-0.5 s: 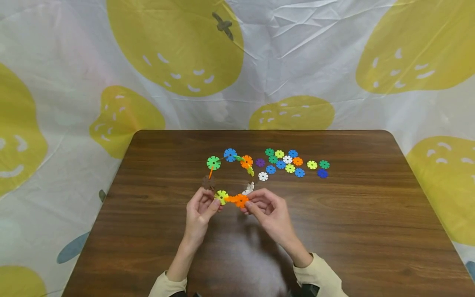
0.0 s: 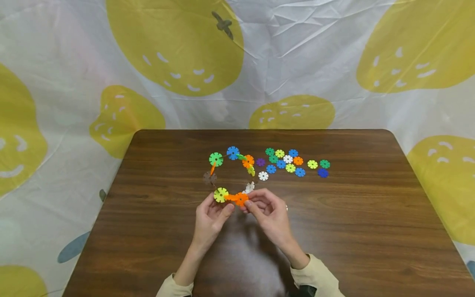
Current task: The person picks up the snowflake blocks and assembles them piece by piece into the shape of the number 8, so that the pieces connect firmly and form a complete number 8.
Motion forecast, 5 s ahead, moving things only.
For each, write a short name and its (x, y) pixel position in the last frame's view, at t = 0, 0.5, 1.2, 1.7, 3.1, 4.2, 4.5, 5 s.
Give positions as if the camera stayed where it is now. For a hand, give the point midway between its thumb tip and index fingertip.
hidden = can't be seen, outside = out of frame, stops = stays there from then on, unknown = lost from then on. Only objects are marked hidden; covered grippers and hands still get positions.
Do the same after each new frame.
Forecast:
white snowflake block: (286, 208) (286, 208) (286, 208) (286, 208) (276, 206) (247, 201) stops
right hand: (248, 198) (247, 198) (279, 184) (299, 174) (278, 201) (253, 199) stops

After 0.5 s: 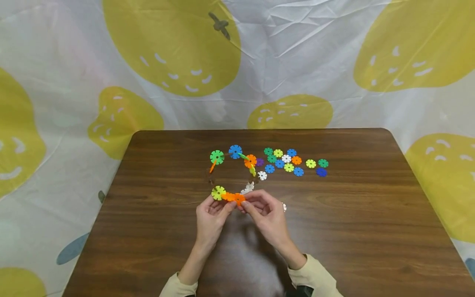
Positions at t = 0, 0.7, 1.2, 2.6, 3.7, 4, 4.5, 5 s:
orange snowflake block: (239, 200) (232, 198) (231, 198) (231, 198) (233, 203) (233, 204) (235, 202) (230, 197)
white snowflake block: (284, 207) (284, 207) (284, 207) (274, 206) (243, 201) (242, 202) (241, 201) (239, 197)
left hand: (236, 196) (230, 195) (229, 194) (228, 194) (230, 199) (230, 200) (231, 198) (227, 194)
right hand: (245, 198) (277, 183) (297, 174) (276, 201) (251, 199) stops

